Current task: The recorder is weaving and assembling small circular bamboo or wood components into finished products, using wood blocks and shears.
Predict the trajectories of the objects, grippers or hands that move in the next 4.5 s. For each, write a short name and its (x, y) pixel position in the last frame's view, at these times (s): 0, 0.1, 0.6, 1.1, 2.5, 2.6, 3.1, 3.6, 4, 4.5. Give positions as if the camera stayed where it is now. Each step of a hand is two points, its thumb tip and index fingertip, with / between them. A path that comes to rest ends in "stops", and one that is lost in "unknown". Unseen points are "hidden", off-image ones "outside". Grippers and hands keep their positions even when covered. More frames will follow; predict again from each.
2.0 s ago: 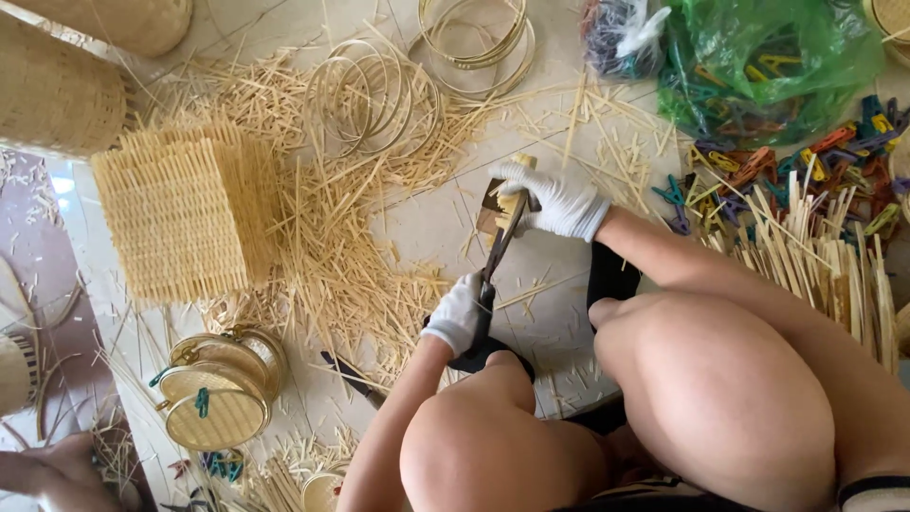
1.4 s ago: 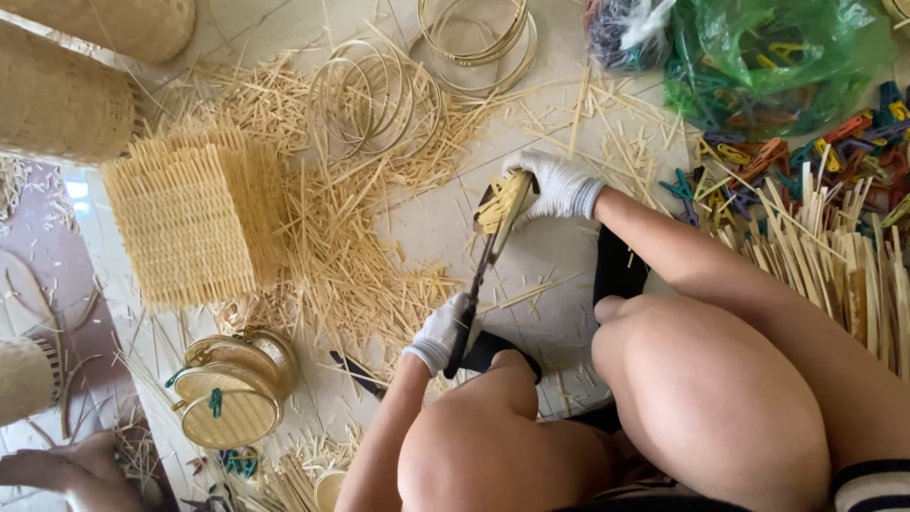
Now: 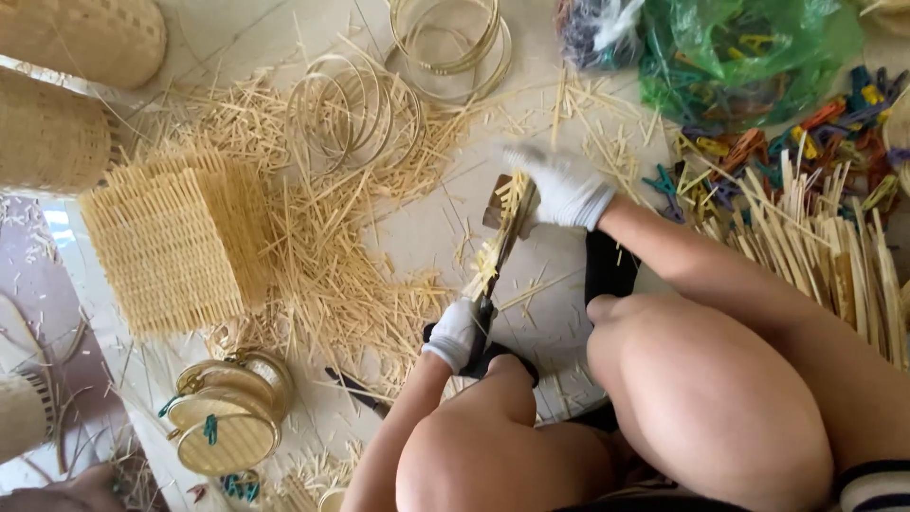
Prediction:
black shears: (488, 287) (486, 288) (487, 282) (475, 288) (481, 284) (484, 287) (488, 287) (485, 285) (472, 288) (468, 293)
round woven bamboo mat: (516, 206) (514, 196) (508, 202) (500, 211) (499, 224) (501, 223) (510, 227) stops
left hand: (494, 315)/(485, 318) (493, 322)/(478, 336) (484, 321)/(474, 314) (476, 335)/(476, 332) (478, 316)/(470, 298) (483, 319)/(474, 309) (486, 321)/(477, 305) (488, 312)/(472, 303) (483, 312)/(466, 307) (474, 314)/(466, 317)
right hand: (519, 228)/(498, 153) (526, 220)/(514, 146) (526, 218)/(506, 167) (515, 227)/(502, 174) (513, 235)/(512, 193) (516, 235)/(516, 190) (523, 235)/(521, 198) (514, 238)/(511, 194) (516, 241)/(512, 174) (513, 244)/(516, 188)

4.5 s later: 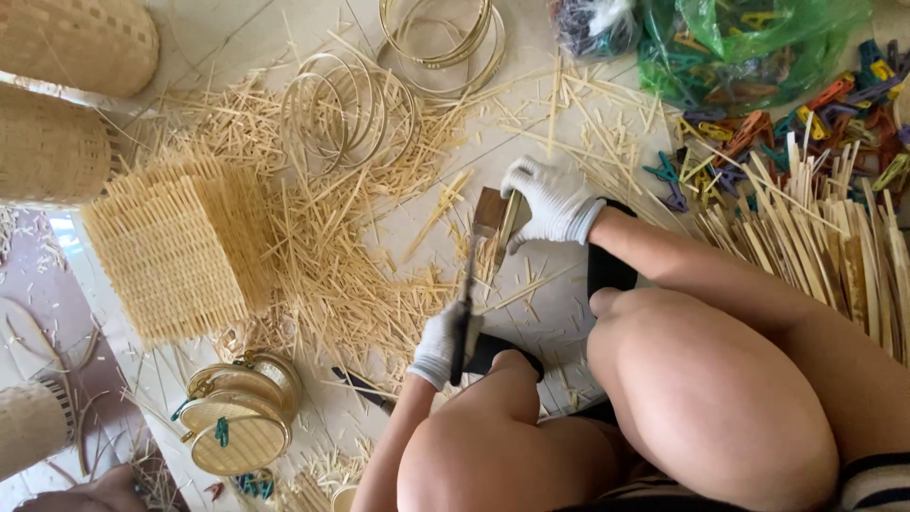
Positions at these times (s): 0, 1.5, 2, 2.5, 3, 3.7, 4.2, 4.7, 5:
black shears: (466, 299) (406, 242) (411, 218) stops
round wooden template with block handle: (499, 218) (531, 170) (517, 226) (524, 236) (525, 241) (524, 228) (422, 210) (386, 258) (386, 258)
round woven bamboo mat: (508, 228) hidden hidden hidden hidden (529, 252) (529, 243) (534, 250) (537, 250)
left hand: (474, 319)/(466, 322) (419, 256)/(411, 273) (466, 213)/(477, 215) (481, 215)/(490, 218) (480, 219)/(493, 220) (533, 258)/(544, 218) (443, 215)/(392, 210) (491, 211)/(492, 202) (522, 205)/(516, 208)
right hand: (509, 249)/(509, 192) (559, 174)/(544, 133) (540, 219)/(533, 187) (524, 189)/(527, 194) (526, 196)/(528, 204) (531, 195)/(527, 194) (541, 197)/(538, 196) (537, 208)/(539, 209) (530, 212)/(532, 207)

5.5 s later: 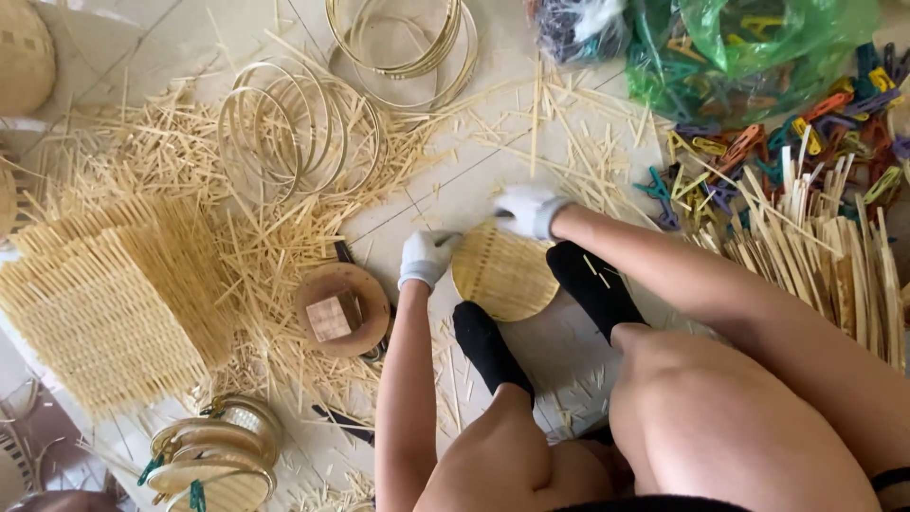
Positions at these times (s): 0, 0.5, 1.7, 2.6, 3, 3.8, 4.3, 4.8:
round woven bamboo mat: (505, 269) (504, 262) (504, 274) (498, 271) (493, 257) (496, 252) (496, 255) (497, 263)
long thin bamboo strip: hidden hidden hidden hidden hidden (830, 298) (851, 281) (669, 144)
left hand: (458, 238)/(455, 236) (457, 232)/(456, 227) (455, 250)/(453, 245) (449, 247)/(446, 244) (442, 242)/(437, 234) (449, 261)/(442, 263) (448, 264)/(442, 266) (446, 260)/(442, 255)
right hand: (501, 229)/(502, 214) (503, 210)/(500, 203) (489, 219)/(503, 222) (470, 222)/(476, 218) (499, 203)/(498, 201) (837, 314)/(845, 313) (843, 290)/(851, 295) (495, 184)/(495, 176)

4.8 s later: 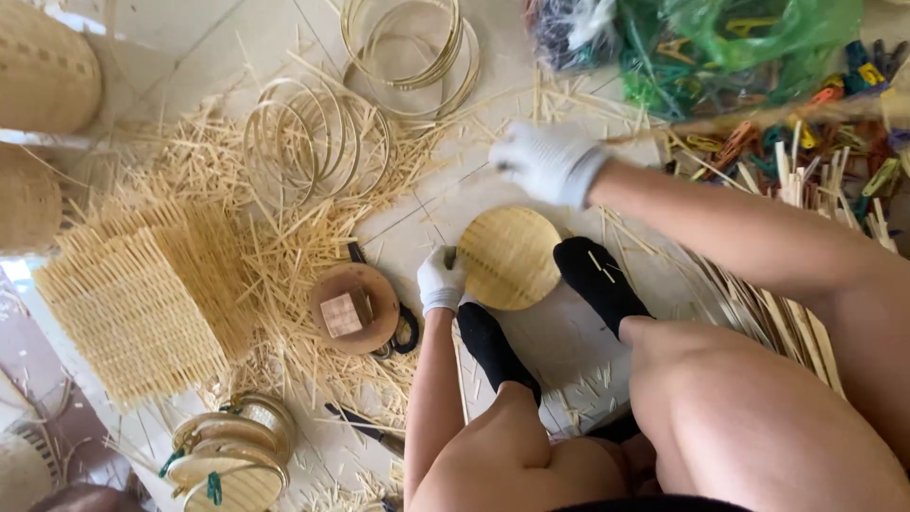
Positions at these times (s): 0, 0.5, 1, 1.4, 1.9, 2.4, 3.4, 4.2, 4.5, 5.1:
long thin bamboo strip: (668, 131) (621, 110) (628, 115) (643, 136) (617, 205) (622, 207) (587, 210) (482, 146) (492, 201) (481, 227)
teal clothespin: hidden hidden hidden hidden hidden hidden hidden (477, 285) (478, 289) (498, 309)
left hand: (460, 255)/(456, 251) (460, 259)/(456, 247) (459, 264)/(457, 247) (478, 241)/(462, 246) (466, 247)/(463, 243) (471, 242)/(469, 237) (473, 238)/(471, 234) (468, 254)/(465, 253) (475, 260)/(467, 262) (481, 286)/(474, 286)
right hand: (505, 174)/(505, 167) (503, 211)/(503, 207) (502, 213)/(503, 208) (502, 208)/(502, 206) (516, 219)/(513, 215) (506, 222)/(504, 214) (493, 224)/(490, 214) (471, 235)/(476, 232) (505, 191)/(511, 188) (505, 219)/(500, 214)

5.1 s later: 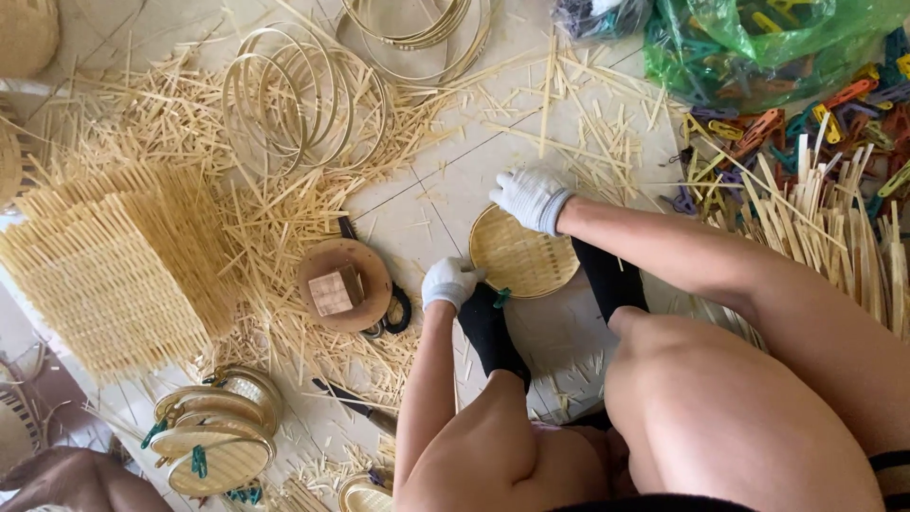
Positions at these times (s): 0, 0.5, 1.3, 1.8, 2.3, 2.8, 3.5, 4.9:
teal clothespin: (500, 297) (506, 297) (557, 289) (558, 288) (564, 268) hidden hidden hidden
left hand: (484, 273)/(476, 272) (475, 225)/(470, 225) (474, 261)/(459, 249) (472, 261)/(463, 219) (472, 215)/(475, 197) (471, 258)/(451, 222) (484, 214)/(487, 197) (469, 240)/(470, 242)
right hand: (511, 203)/(506, 197) (508, 204)/(507, 200) (522, 202)/(525, 190) (527, 197)/(521, 190) (505, 189)/(516, 176) (518, 189)/(515, 184) (512, 197)/(510, 191) (505, 208)/(513, 216)

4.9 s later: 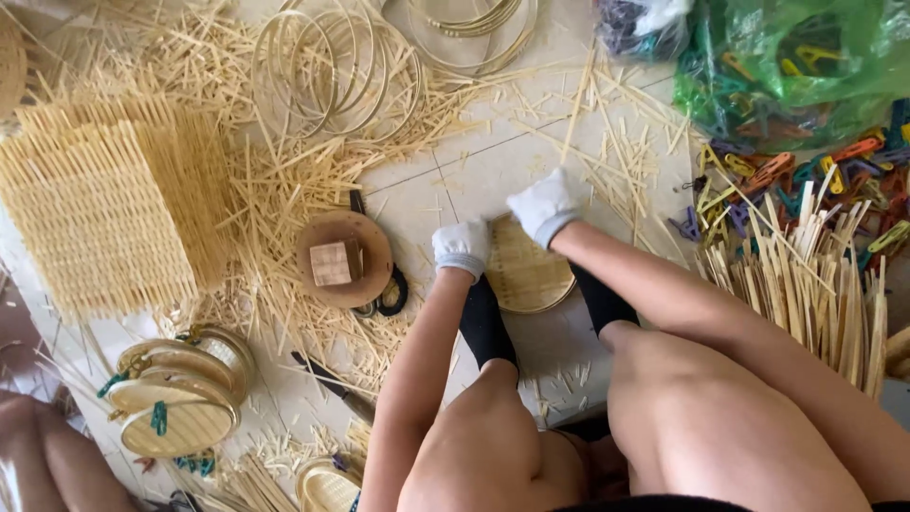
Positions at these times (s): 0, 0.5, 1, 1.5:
teal clothespin: hidden (559, 219) (514, 213) (517, 213)
left hand: (478, 232)/(477, 234) (494, 223)/(484, 231) (493, 227)/(485, 232) (502, 213)/(503, 205)
right hand: (519, 206)/(524, 215) (545, 228)/(560, 207) (515, 225)/(514, 196) (523, 209)/(520, 203)

